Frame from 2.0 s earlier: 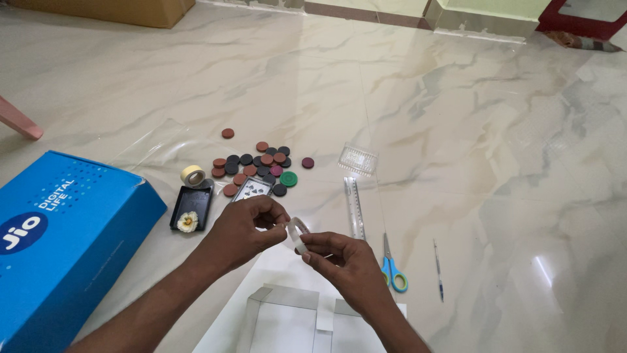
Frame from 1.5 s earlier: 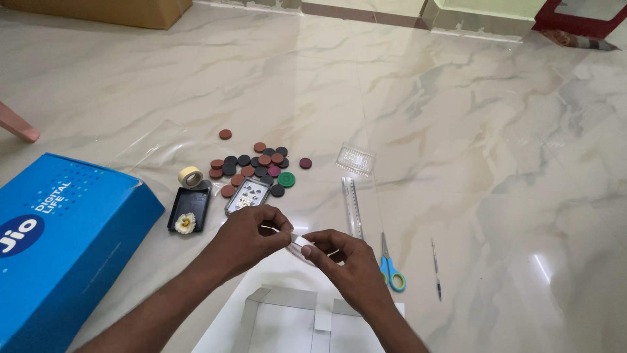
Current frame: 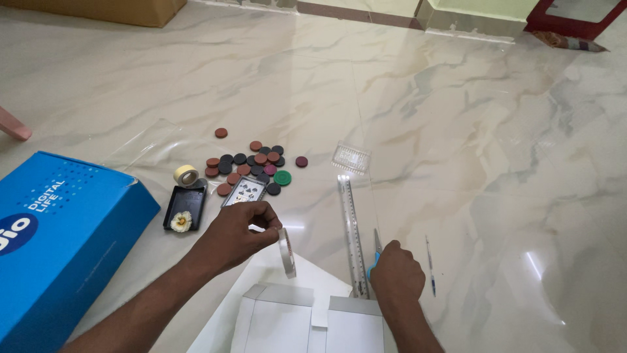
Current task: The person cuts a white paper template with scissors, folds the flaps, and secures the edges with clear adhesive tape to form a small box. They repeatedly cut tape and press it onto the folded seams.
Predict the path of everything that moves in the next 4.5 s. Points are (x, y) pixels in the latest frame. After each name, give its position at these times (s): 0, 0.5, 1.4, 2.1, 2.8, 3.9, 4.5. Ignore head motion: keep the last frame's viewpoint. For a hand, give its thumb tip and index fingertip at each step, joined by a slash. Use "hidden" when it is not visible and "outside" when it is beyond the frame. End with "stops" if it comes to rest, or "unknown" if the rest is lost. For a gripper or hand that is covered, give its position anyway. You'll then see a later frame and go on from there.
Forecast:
clear adhesive tape roll: (287, 253) (280, 259) (274, 271) (277, 278) (278, 280) (283, 284) (280, 314)
blue-handled scissors: (376, 257) (360, 242) (322, 263) (314, 266) (313, 265) (316, 266) (342, 258)
left hand: (277, 231)/(273, 232) (276, 238)/(273, 237) (274, 250)/(268, 249) (278, 258)/(272, 254) (279, 257)/(273, 254) (281, 258)/(273, 257) (281, 248)/(270, 255)
right hand: (386, 264)/(393, 262) (359, 255)/(365, 244) (338, 284)/(330, 258) (327, 286)/(318, 261) (326, 285)/(318, 261) (331, 281)/(320, 261) (355, 272)/(347, 245)

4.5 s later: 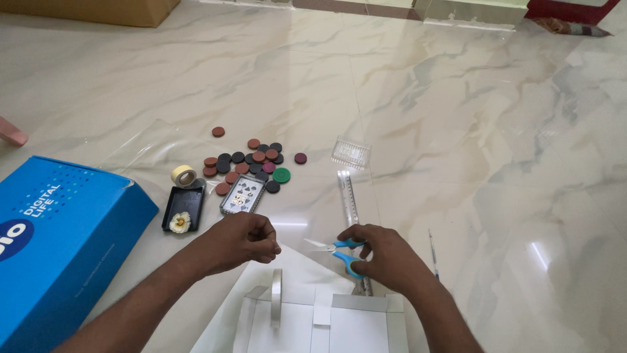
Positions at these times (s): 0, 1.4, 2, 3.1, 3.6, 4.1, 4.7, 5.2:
clear adhesive tape roll: (276, 299) (276, 299) (276, 299) (299, 256) (270, 238) (262, 249) stops
blue-handled scissors: (339, 253) (375, 241) stops
white paper box template: (320, 326) (320, 326) (320, 326) (320, 326) (320, 326) (320, 326) (315, 319) (312, 302)
left hand: (278, 245)/(267, 252) (289, 227)/(289, 242) (290, 230)/(292, 245) (280, 241)/(278, 240) (259, 231)/(244, 219) (272, 263)/(235, 279) (252, 268)/(242, 247) (250, 255)/(238, 243)
right hand: (354, 267)/(345, 240) (300, 239)/(295, 240) (304, 239)/(300, 244) (315, 229)/(309, 233) (305, 259)/(300, 266) (305, 259)/(298, 263) (306, 247)/(300, 250) (289, 277)/(286, 278)

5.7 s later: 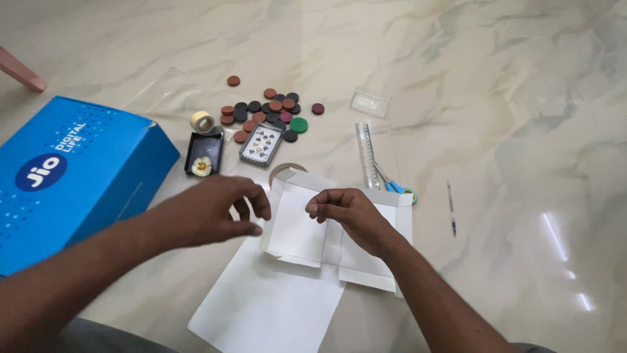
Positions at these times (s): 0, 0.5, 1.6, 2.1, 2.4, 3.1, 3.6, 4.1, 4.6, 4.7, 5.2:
left hand: (258, 235)/(260, 218) (270, 276)/(267, 240) (269, 265)/(266, 257) (271, 269)/(265, 260) (269, 266)/(262, 260) (269, 267)/(266, 258) (270, 268)/(263, 261) (269, 267)/(268, 258) (272, 262)/(265, 258) (271, 265)/(265, 258) (271, 268)/(262, 260)
right hand: (315, 211)/(309, 214) (307, 224)/(304, 227) (296, 254)/(294, 249) (294, 256)/(290, 252) (292, 258)/(291, 255) (291, 262)/(289, 257) stops

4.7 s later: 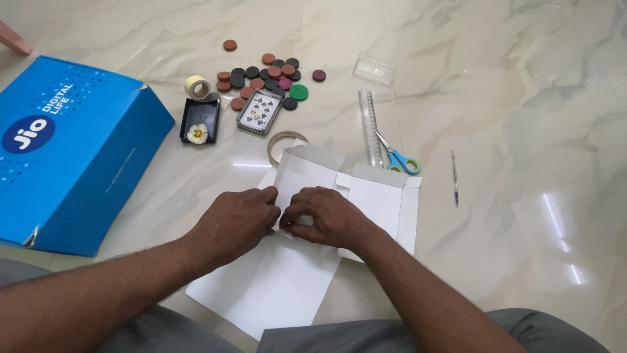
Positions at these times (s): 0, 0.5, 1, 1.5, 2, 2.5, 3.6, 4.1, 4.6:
left hand: (271, 232)/(264, 225) (271, 235)/(262, 227) (271, 232)/(263, 227) (268, 231)/(264, 227) (272, 235)/(271, 232) (279, 233)/(276, 228) (277, 228)/(276, 225) (275, 233)/(276, 226) (273, 240)/(280, 220)
right hand: (287, 230)/(288, 226) (288, 232)/(289, 228) (288, 235)/(287, 234) (304, 233)/(288, 236) (311, 223)/(296, 231) (287, 250)/(295, 231) (293, 236)/(293, 226) (298, 215)/(302, 208) (306, 194)/(308, 193)

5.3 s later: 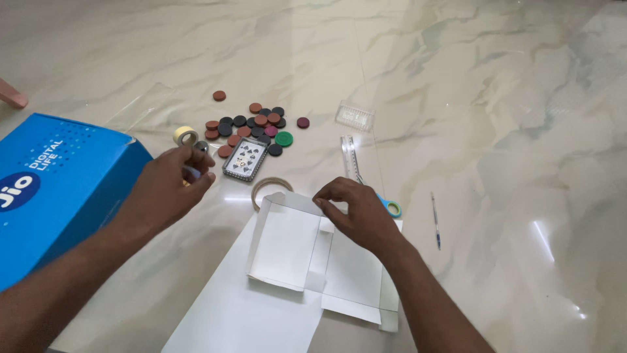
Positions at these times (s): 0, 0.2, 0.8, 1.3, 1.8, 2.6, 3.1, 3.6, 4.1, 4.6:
clear adhesive tape roll: (271, 192) (271, 192) (271, 192) (271, 192) (271, 192) (271, 192) (271, 192) (271, 192) (271, 192) (273, 167)
blue-handled scissors: (386, 204) (386, 204) (386, 204) (376, 191) (379, 189) (364, 165) (384, 144) (383, 147) (347, 150) (366, 162)
white paper box template: (321, 257) (321, 257) (321, 257) (321, 257) (321, 257) (321, 257) (326, 247) (303, 247) stops
left hand: (214, 176)/(208, 166) (230, 178)/(221, 178) (274, 219)/(257, 202) (262, 187)/(251, 181) (249, 189)/(250, 177) (271, 210)/(268, 196) (259, 227)/(265, 199) (235, 223)/(241, 204) (239, 192)/(258, 173) (263, 176)/(263, 170)
right hand: (319, 201)/(319, 203) (331, 188)/(330, 185) (337, 206)/(333, 194) (378, 205)/(388, 196) (382, 207)/(391, 193) (369, 185)/(371, 169) (371, 163)/(380, 157) (371, 169)/(378, 163) (339, 183)/(345, 170) (362, 198)/(371, 181)

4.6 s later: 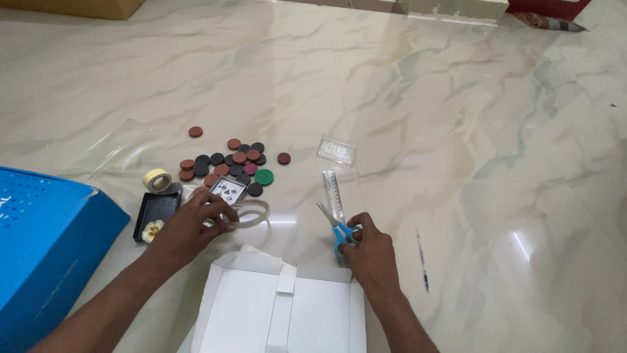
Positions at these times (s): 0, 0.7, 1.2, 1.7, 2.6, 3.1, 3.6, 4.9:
clear adhesive tape roll: (247, 214) (287, 243) (284, 241) (286, 232) (278, 238) (279, 241) (276, 249) (271, 264)
blue-handled scissors: (339, 228) (333, 224) (333, 224) (333, 224) (333, 224) (333, 224) (333, 231) (302, 246)
left hand: (234, 229)/(235, 221) (262, 243)/(265, 245) (262, 233)/(266, 228) (279, 237)/(271, 223) (268, 234)/(263, 232) (261, 230)/(257, 236) (259, 227)/(257, 234) (260, 242)/(253, 243)
right hand: (341, 247)/(350, 227) (318, 232)/(310, 219) (304, 242)/(296, 235) (293, 245)/(288, 232) (286, 252)/(283, 236) (294, 247)/(289, 235) (340, 244)/(340, 235) (328, 261)/(310, 237)

